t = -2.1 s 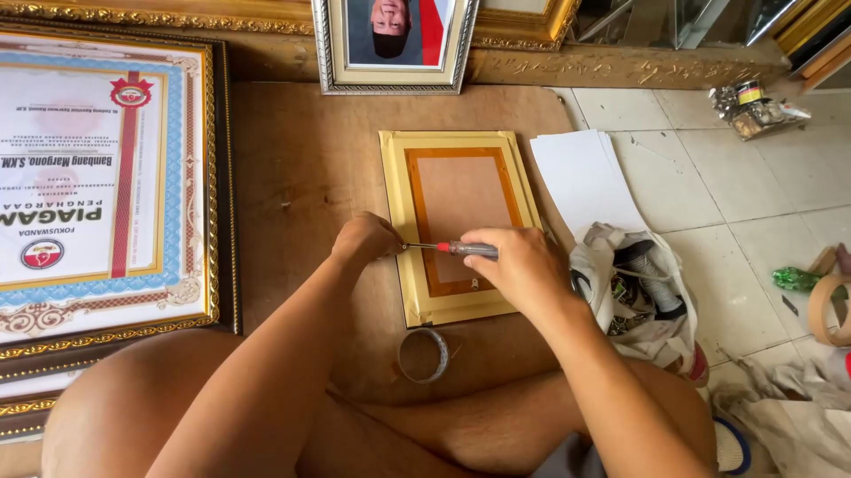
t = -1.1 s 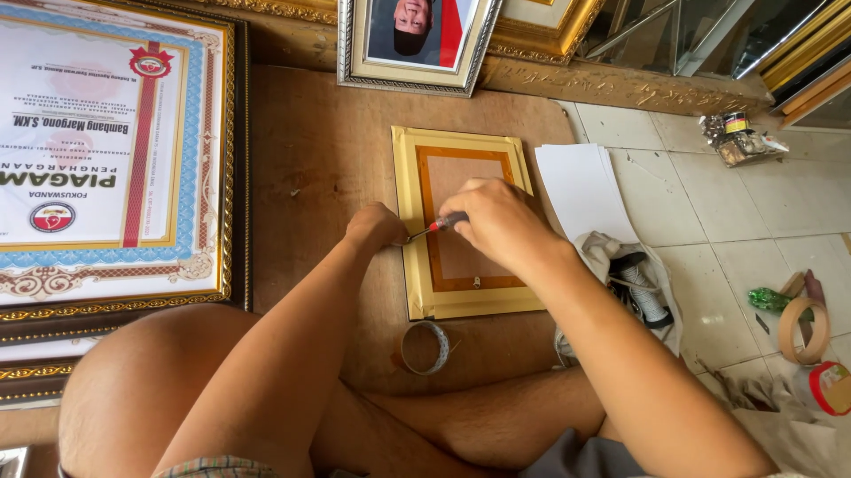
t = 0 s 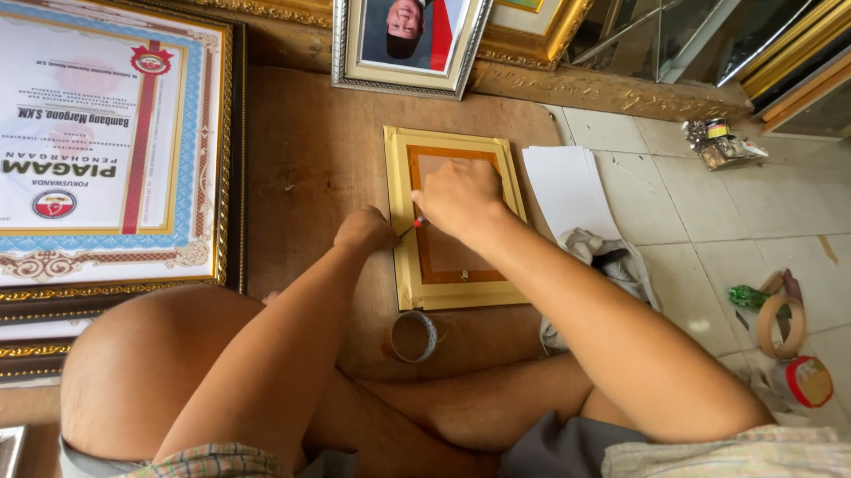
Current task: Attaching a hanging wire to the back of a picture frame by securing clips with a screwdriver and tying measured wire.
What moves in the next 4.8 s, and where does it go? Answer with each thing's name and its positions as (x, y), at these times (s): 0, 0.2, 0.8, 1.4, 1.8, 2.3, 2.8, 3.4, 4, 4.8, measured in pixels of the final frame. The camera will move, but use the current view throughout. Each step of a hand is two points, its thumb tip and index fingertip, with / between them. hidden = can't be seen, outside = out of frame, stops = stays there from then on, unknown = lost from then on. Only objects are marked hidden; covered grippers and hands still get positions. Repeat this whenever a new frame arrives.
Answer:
left hand: (384, 240)/(380, 238) (384, 258)/(384, 252) (393, 245)/(400, 235) (394, 245)/(396, 241) (398, 246)/(390, 242) (392, 244)/(398, 243) (391, 247)/(399, 245) (391, 245)/(396, 241) (400, 247)/(390, 231) (398, 248)/(389, 232)
right hand: (416, 191)/(444, 200) (440, 212)/(419, 187) (440, 210)/(428, 187) (437, 209)/(407, 197) (416, 205)/(432, 217) (416, 208)/(436, 215) (418, 211)/(442, 229) (427, 204)/(447, 214) (420, 212)/(433, 171) (415, 211)/(427, 218)

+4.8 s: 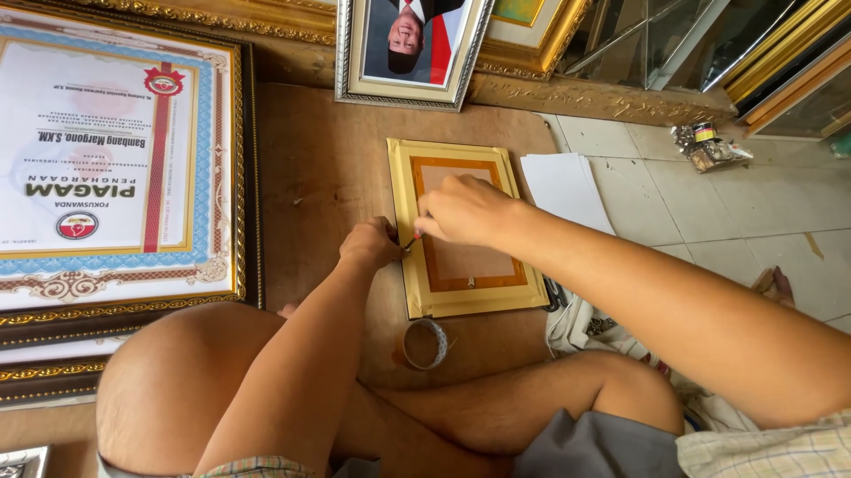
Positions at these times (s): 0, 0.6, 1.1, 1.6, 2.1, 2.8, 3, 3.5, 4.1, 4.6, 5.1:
right hand: (422, 219)/(433, 226) (431, 208)/(450, 223) (430, 218)/(448, 236) (429, 231)/(440, 232) (441, 232)/(438, 230) (432, 237)/(434, 231) (423, 207)/(433, 227) (424, 220)/(417, 217) (428, 225)/(427, 227) (436, 220)/(435, 220) (442, 212)/(443, 224)

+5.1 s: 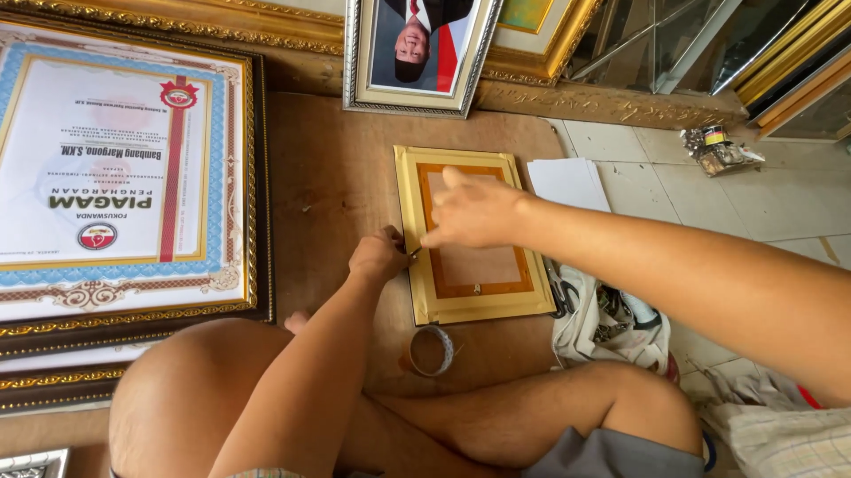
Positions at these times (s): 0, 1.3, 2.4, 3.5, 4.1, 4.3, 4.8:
right hand: (449, 224)/(450, 236) (436, 236)/(419, 238) (441, 232)/(428, 242) (432, 235)/(430, 233) (434, 224)/(430, 236) (418, 230)/(410, 233) (421, 235)/(415, 243)

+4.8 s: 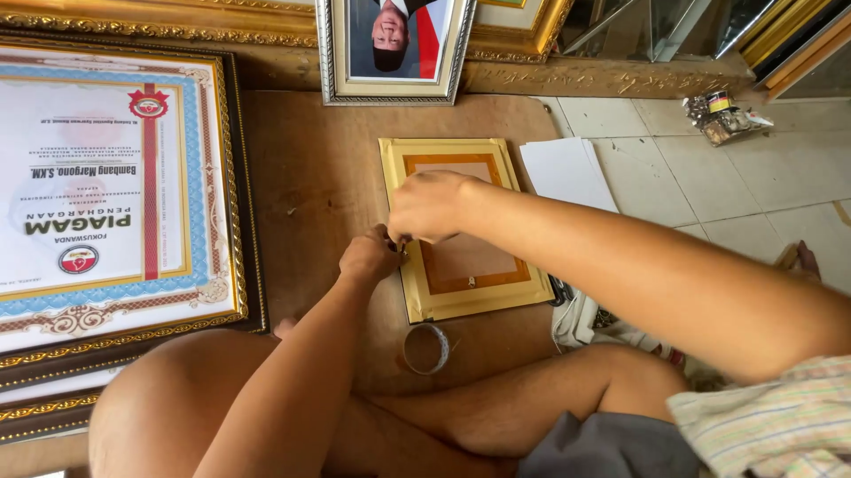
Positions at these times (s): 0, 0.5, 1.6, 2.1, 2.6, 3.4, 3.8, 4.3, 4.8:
cream picture frame with taped backing: (463, 226) (463, 226) (470, 228) (447, 221) (432, 223) stops
screwdriver with clear and red handle: (404, 240) (403, 243) (552, 237) (523, 226) (475, 242) (461, 262) stops
small metal hanger clip: (471, 281) (471, 281) (471, 281) (471, 281) (478, 265) (490, 240) (502, 235) (497, 241) hidden
left hand: (401, 260)/(389, 245) (398, 257)/(386, 245) (395, 253)/(394, 257) (362, 237)/(358, 237) (406, 268)/(401, 269) (461, 256)/(452, 238) (461, 254)/(460, 232) (464, 260)/(454, 244) (518, 284)/(514, 268)
right hand: (413, 229)/(408, 238) (423, 215)/(419, 226) (551, 238)/(542, 240) (518, 247)/(520, 242) (478, 265)/(487, 249) (466, 261)/(467, 251) (470, 253)/(467, 243) (471, 257)/(471, 251) (557, 264)/(549, 264)

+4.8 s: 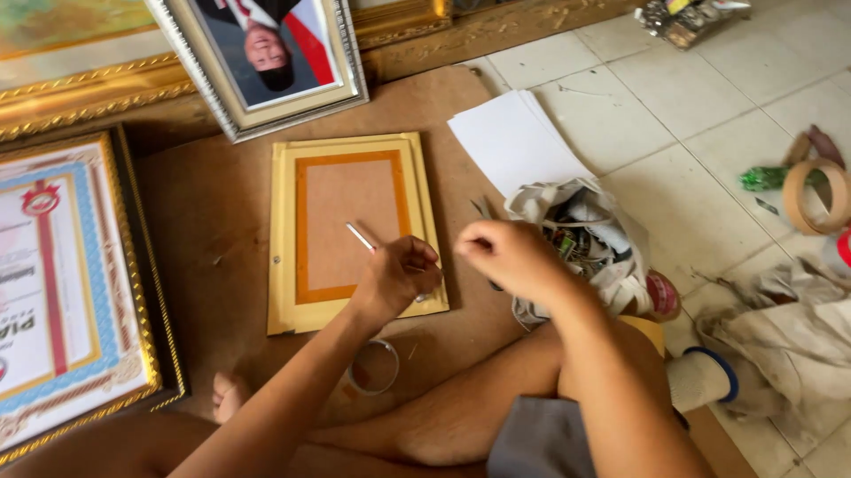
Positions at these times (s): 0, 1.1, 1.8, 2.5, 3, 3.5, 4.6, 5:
white cloth bag of hardware: (581, 242) (558, 255) (565, 256) (568, 253) (571, 253) (574, 255) stops
left hand: (440, 281)/(435, 262) (540, 291)/(556, 290) (532, 292)/(548, 287) (534, 290)/(550, 291) (535, 290)/(551, 291) (531, 290)/(544, 280) (487, 274)/(480, 264) (393, 263)/(382, 254)
right hand: (466, 253)/(462, 252) (592, 285)/(583, 272) (574, 286)/(573, 281) (573, 279)/(586, 276) (577, 280)/(593, 280) (577, 288)/(595, 283) (532, 242)/(525, 235) (434, 246)/(432, 242)

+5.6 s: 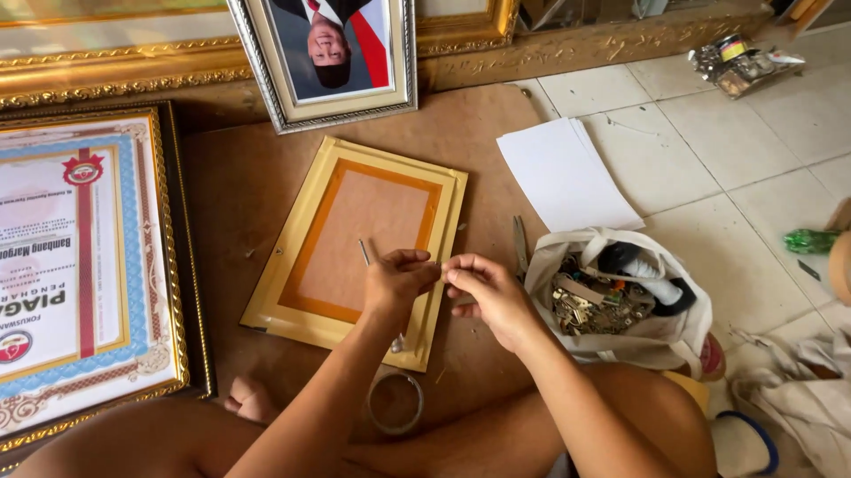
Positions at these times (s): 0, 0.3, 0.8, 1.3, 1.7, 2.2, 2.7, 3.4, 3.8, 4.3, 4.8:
small metal hanger clip: (437, 270) (434, 259) (436, 256) (439, 257) (437, 257) (438, 257) (437, 254) (442, 252) stops
left hand: (442, 270)/(427, 258) (435, 264)/(418, 250) (442, 261)/(422, 249) (438, 266)/(427, 247) (435, 265)/(422, 245) (437, 264)/(416, 245) (435, 262)/(416, 244) (441, 263)/(426, 234) (436, 261)/(418, 232) (443, 262)/(435, 238) (443, 260)/(418, 234)
right hand: (448, 273)/(442, 269) (452, 257)/(448, 251) (443, 261)/(442, 250) (445, 260)/(443, 252) (444, 256)/(439, 258) (450, 255)/(444, 259) (445, 259)/(443, 256) (452, 253)/(445, 255) (447, 255)/(444, 252) (461, 251)/(444, 257) (456, 252)/(450, 252)

